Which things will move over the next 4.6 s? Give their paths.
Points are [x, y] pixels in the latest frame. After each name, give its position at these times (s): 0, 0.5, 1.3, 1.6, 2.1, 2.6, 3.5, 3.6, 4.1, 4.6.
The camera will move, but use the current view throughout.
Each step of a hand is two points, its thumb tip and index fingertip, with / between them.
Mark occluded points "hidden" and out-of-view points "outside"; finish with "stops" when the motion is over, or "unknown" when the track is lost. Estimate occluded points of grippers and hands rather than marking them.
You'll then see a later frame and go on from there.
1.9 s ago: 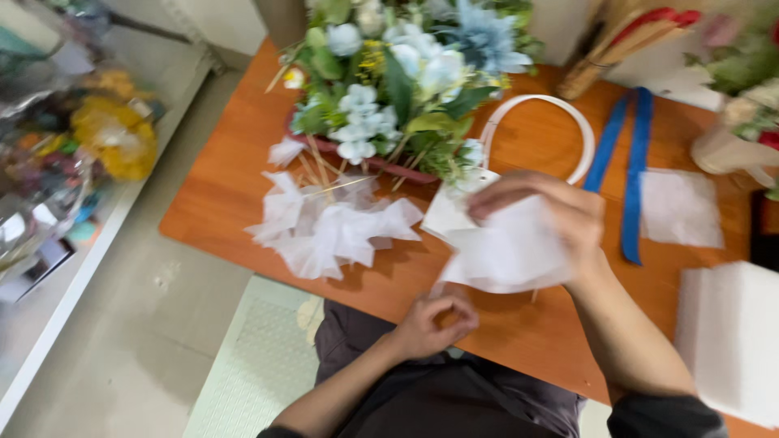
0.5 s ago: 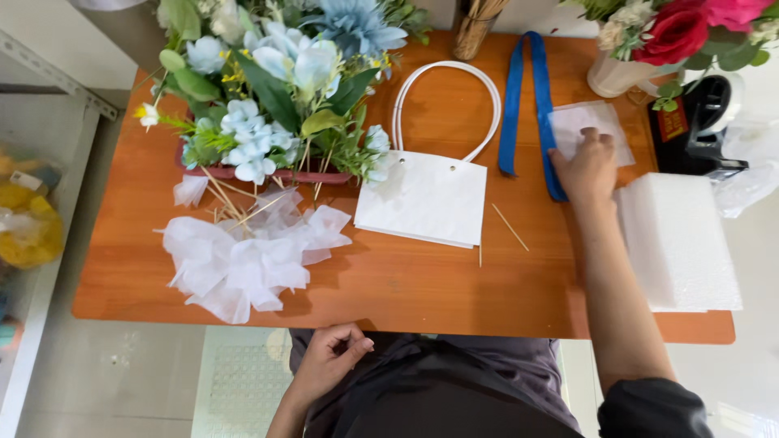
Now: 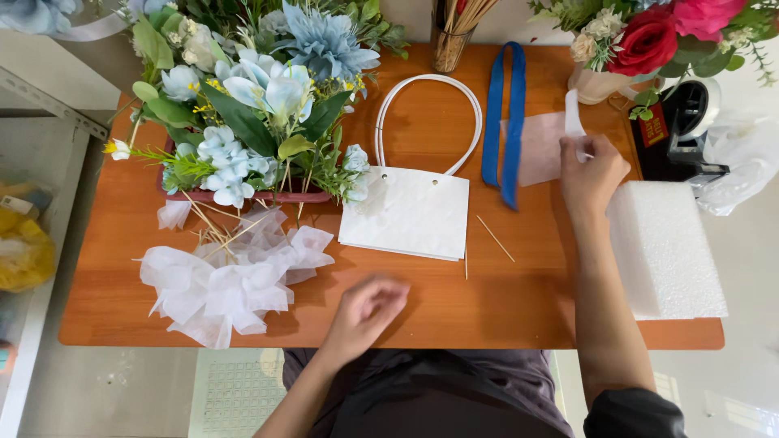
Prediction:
white tissue square: [573, 122] [481, 175] [485, 200] [463, 193] [475, 203] [471, 200] [460, 183] [457, 176] [470, 188] [469, 181]
left hand: [403, 301]/[408, 293] [452, 176]/[462, 153] [467, 193]/[465, 187] [457, 188]/[454, 168] [463, 190]/[467, 181] [465, 196]/[462, 183] [447, 188]/[449, 184] [444, 187]/[446, 187] [457, 198]/[456, 192] [453, 200]/[452, 193]
right hand: [566, 139]/[575, 153] [507, 170]/[479, 173] [475, 192]/[479, 190] [465, 200]/[465, 188] [473, 197]/[475, 200] [464, 203]/[468, 202] [455, 213]/[458, 183] [455, 199]/[463, 188] [477, 217]/[479, 202] [486, 207]/[494, 138]

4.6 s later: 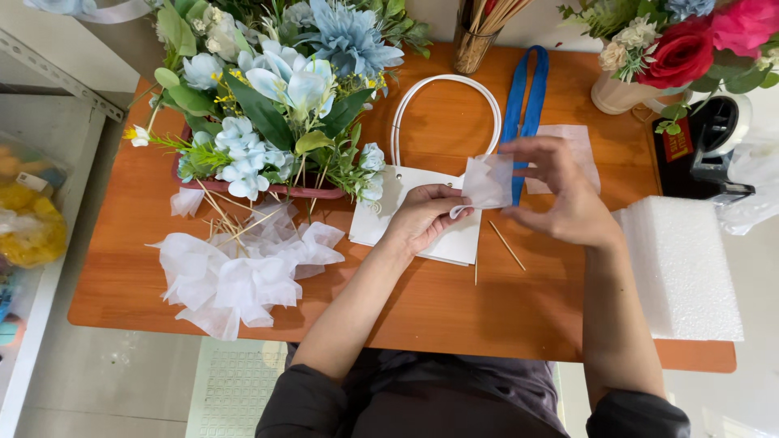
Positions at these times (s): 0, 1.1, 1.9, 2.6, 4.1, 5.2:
white tissue square: [486, 184] [487, 181] [495, 181] [494, 197] [466, 160] [467, 171]
thin wooden toothpick: [506, 245] [506, 245] [506, 245] [506, 245] [468, 216] [471, 221]
right hand: [502, 212]/[516, 142] [474, 210]/[479, 166] [499, 189]/[513, 164] [503, 192]/[487, 187] [464, 202]/[461, 202] [473, 201]/[478, 194]

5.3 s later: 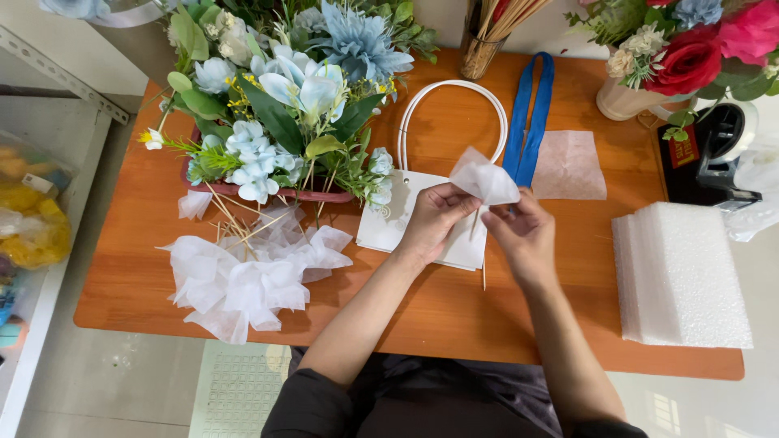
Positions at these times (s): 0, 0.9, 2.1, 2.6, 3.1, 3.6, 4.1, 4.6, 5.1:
white tissue square: [483, 179] [520, 229] [521, 210] [491, 186] [469, 172] [468, 158] [477, 159] [505, 171] [512, 168]
thin wooden toothpick: [475, 224] hidden hidden [463, 235] [458, 228] hidden hidden hidden hidden
left hand: [487, 199]/[482, 194] [491, 231]/[478, 218] [491, 222]/[495, 220] [478, 212]/[475, 211] [466, 198]/[460, 201] [461, 186]/[459, 192] [465, 191]/[461, 194] [480, 201]/[482, 197] [478, 202]/[486, 194]
right hand: [485, 214]/[495, 194] [527, 225]/[530, 224] [523, 211]/[513, 203] outside [752, 175]/[760, 189] [748, 201]/[753, 222] [776, 214]/[772, 230] [484, 207]/[488, 210] [485, 196]/[494, 202]

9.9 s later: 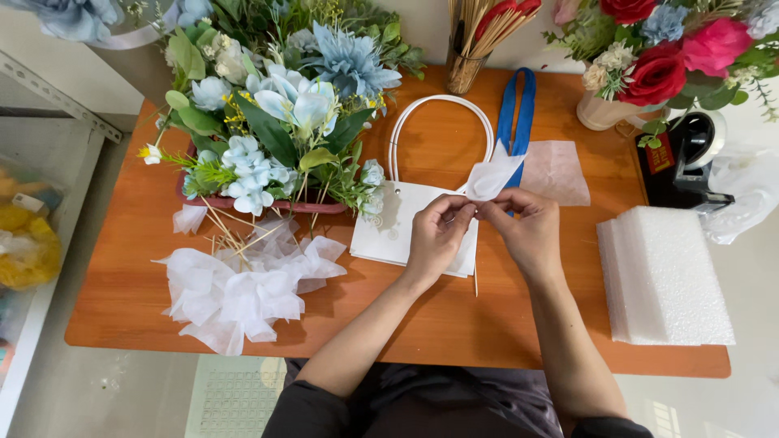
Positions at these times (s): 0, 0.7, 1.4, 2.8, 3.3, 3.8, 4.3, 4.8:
white tissue square: [492, 175] [487, 168] [480, 167] [475, 168] [456, 185] [452, 199] [459, 211] [460, 213]
left hand: [469, 207]/[476, 204] [469, 205]/[472, 201] [468, 206]/[472, 203] [470, 202]/[466, 196] [467, 208]/[464, 206] [465, 211]/[460, 215] [477, 225]/[471, 227] [470, 232]/[466, 232]
right hand: [474, 205]/[478, 200] [475, 203]/[481, 204] [475, 206]/[475, 200] [475, 202]/[483, 204] [469, 215]/[474, 222] [469, 223]/[499, 195] [468, 233]/[464, 210] [469, 238]/[456, 237]

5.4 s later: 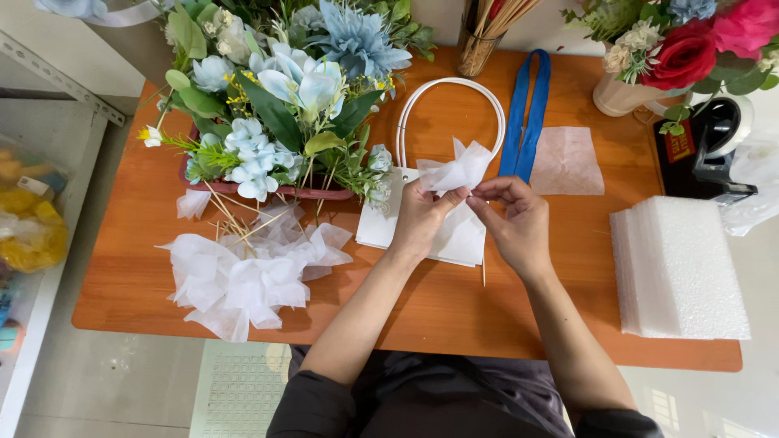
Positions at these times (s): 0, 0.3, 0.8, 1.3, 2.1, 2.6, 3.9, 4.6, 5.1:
white tissue square: [455, 169] [454, 167] [441, 167] [454, 173] [452, 174] [464, 185] [509, 132] [300, 243] [334, 249]
thin wooden toothpick: [482, 212] [479, 195] [473, 191] [476, 192] [481, 194] [470, 236] [455, 181] hidden hidden
left hand: [473, 184]/[468, 172] [472, 186]/[467, 172] [459, 184]/[456, 172] [464, 187]/[463, 186] [469, 186]/[463, 185] [474, 197]/[469, 200] [462, 232]/[458, 224] [249, 302]/[229, 270] [317, 251]/[311, 254]
right hand: [466, 202]/[479, 187] [478, 195]/[494, 191] [470, 188]/[470, 197] [476, 191]/[477, 192] [507, 188]/[509, 185] [465, 214]/[467, 217] [461, 164]/[458, 170] [293, 222]/[292, 229] [352, 232]/[310, 209]

